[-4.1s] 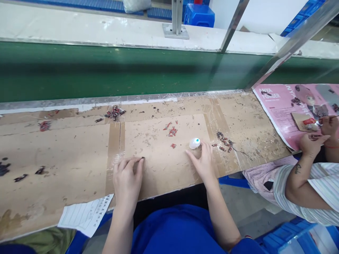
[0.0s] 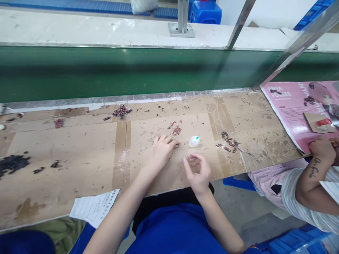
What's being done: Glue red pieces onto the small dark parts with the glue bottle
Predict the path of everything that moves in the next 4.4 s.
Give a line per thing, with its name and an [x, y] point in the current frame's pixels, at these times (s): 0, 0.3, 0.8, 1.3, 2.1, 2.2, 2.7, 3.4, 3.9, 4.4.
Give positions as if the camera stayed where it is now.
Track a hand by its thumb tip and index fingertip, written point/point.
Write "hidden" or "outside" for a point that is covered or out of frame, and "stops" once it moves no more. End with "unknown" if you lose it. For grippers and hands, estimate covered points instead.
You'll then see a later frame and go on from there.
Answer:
small dark part: [168, 158] [168, 158] [168, 158] [168, 159] [170, 160] [170, 159] [173, 164] [170, 165] [211, 145] [213, 145]
tiny red piece: [177, 145] [178, 146] [172, 165] [172, 157] [171, 159] [172, 158] [174, 163] [171, 164] [212, 145] hidden
left hand: [176, 145]/[178, 146] [174, 147]/[179, 147] [168, 162]/[173, 164] [165, 159]/[167, 159] [171, 163]/[169, 160] [171, 163]/[170, 161] [173, 166]/[172, 164] [171, 166]/[172, 164] [88, 156]/[70, 153] unknown
right hand: [186, 160]/[189, 155] [181, 158]/[182, 156] [172, 164]/[171, 162] [173, 157]/[171, 157] [171, 159]/[169, 160] [171, 159]/[170, 160] [174, 165]/[175, 162] [171, 166]/[171, 163] [212, 145]/[213, 143] [197, 145]/[210, 129]

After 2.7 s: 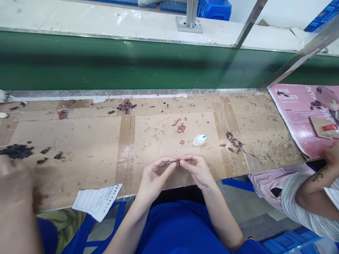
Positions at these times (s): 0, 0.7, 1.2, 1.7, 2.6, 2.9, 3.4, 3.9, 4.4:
glue bottle with teal nozzle: [200, 140] [200, 140] [200, 140] [200, 140] [200, 143] [205, 148] [193, 155] stops
small dark part: [177, 162] [174, 163] [215, 145] [217, 145] [223, 144] stops
small dark part: hidden hidden hidden hidden [157, 152] [157, 153] [173, 161] stops
tiny red piece: [178, 162] [175, 162] [216, 145] hidden hidden hidden hidden hidden hidden
left hand: [178, 164]/[176, 162] [175, 164]/[176, 162] [92, 149]/[73, 145] unknown
right hand: [179, 163]/[179, 160] [176, 164]/[176, 161] [216, 145]/[217, 143] [201, 145]/[216, 129] [196, 147]/[198, 136] [204, 147]/[203, 145] [190, 153]/[193, 156] stops

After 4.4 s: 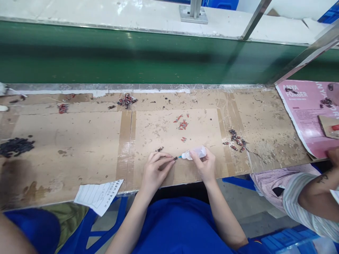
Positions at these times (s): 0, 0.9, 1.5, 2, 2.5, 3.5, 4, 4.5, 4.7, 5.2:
glue bottle with teal nozzle: [194, 154] [195, 154] [209, 149] [208, 149] [195, 154] [193, 155] [193, 154] [193, 154] [193, 154] [206, 141]
small dark part: [175, 158] [175, 158] [176, 148] stops
left hand: [173, 160]/[175, 160] [173, 160]/[174, 160] [163, 145]/[167, 145] [170, 154]/[172, 155] [171, 161]/[171, 158] stops
right hand: [190, 151]/[194, 156] [192, 151]/[195, 155] [211, 145]/[209, 147] [210, 146]/[207, 147] [192, 152]/[193, 153] [189, 153]/[190, 155] [189, 153]/[190, 156] [190, 153]/[191, 156] [190, 152]/[192, 156] [199, 144]/[212, 142]

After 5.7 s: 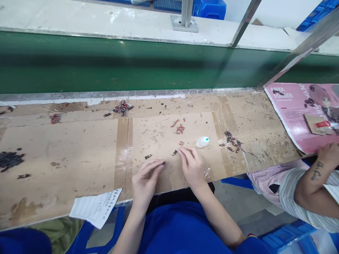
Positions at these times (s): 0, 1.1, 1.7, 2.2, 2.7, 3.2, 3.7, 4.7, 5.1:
small dark part: [174, 152] [174, 152] [174, 152] [174, 152] [174, 152] [175, 153] [175, 153] [178, 157] [179, 159]
small dark part: [163, 163] [166, 165] [169, 170] [178, 168] [233, 145] [236, 141] stops
tiny red piece: hidden [167, 164] [169, 169] [178, 167] [234, 145] hidden hidden hidden hidden
tiny red piece: hidden [182, 143] [182, 143] [182, 143] [183, 149] [184, 155] [179, 156] stops
left hand: [162, 166]/[164, 163] [165, 169]/[167, 164] [172, 170]/[170, 169] [179, 171]/[174, 159] [179, 141]/[182, 141] [180, 154]/[182, 156] [174, 157]/[177, 155] [176, 159]/[177, 157] [177, 161]/[178, 159]
right hand: [184, 152]/[179, 150] [168, 164]/[167, 161] [168, 172]/[172, 162] [180, 169]/[179, 162] [233, 146]/[235, 142] [183, 157]/[181, 155] [181, 158]/[178, 159] [179, 158]/[179, 159] [179, 160]/[179, 161]

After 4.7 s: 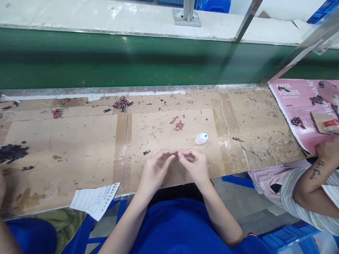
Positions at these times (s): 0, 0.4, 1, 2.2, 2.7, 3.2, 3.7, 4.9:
glue bottle with teal nozzle: [201, 138] [201, 138] [201, 138] [201, 138] [201, 138] [199, 142] [187, 149] [187, 150]
small dark part: [176, 153] [176, 155] [175, 159] [207, 152] [240, 143] stops
small dark part: [147, 152] [147, 152] [147, 152] [147, 152] [158, 154] [168, 155] stops
tiny red piece: [177, 153] [177, 154] [175, 159] [208, 152] hidden hidden hidden hidden
left hand: [174, 156]/[175, 153] [175, 158]/[176, 156] [177, 160]/[177, 158] [174, 155]/[177, 150] [152, 151]/[158, 151] [166, 157]/[167, 155] stops
right hand: [177, 154]/[177, 155] [177, 156]/[177, 158] [177, 159]/[175, 159] [210, 153]/[208, 152] [199, 146]/[205, 136] [194, 146]/[196, 138] [185, 148]/[185, 151] [183, 148]/[183, 151]

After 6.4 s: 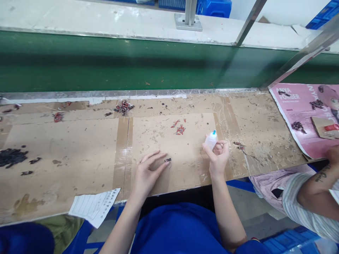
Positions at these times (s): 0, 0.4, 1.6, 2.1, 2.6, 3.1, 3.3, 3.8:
small dark part: [168, 160] [167, 160] [169, 158] [172, 159] [173, 159] [172, 161] [179, 161] [237, 141]
tiny red piece: hidden [175, 124] [177, 156] [173, 158] [174, 159] [173, 162] [179, 161] [238, 141]
left hand: [167, 161]/[165, 155] [170, 125]/[170, 126] [166, 159]/[169, 158] [168, 161]/[169, 160] [172, 163]/[173, 160] [173, 164]/[176, 162] [177, 165]/[179, 158] [54, 153]/[49, 150]
right hand: [203, 144]/[215, 143] [197, 146]/[218, 134] [178, 153]/[176, 155] [174, 159]/[171, 158] [175, 160]/[172, 160] [176, 163]/[173, 161] [183, 163]/[178, 162] [238, 143]/[239, 138]

